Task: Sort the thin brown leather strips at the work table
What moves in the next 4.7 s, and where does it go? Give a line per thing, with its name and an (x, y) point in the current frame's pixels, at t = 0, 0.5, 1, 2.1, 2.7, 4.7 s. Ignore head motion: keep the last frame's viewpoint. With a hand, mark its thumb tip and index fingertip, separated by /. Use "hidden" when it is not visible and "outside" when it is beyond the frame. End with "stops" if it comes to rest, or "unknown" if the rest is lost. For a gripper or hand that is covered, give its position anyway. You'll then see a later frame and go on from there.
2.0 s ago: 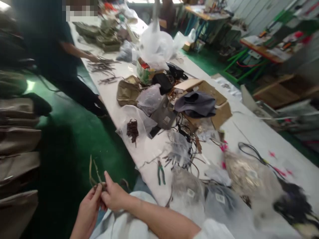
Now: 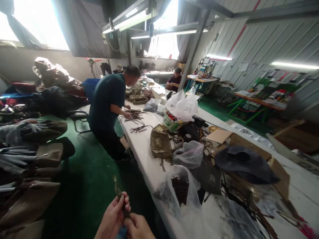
bunch of thin olive-brown leather strips: (123, 204) (117, 165) (134, 136) (147, 141) (146, 143) (140, 144)
right hand: (122, 219)/(125, 229) (116, 169)/(116, 179) (137, 138)/(135, 143) (145, 143)/(145, 143) (144, 143)/(144, 148) (139, 146)/(140, 149)

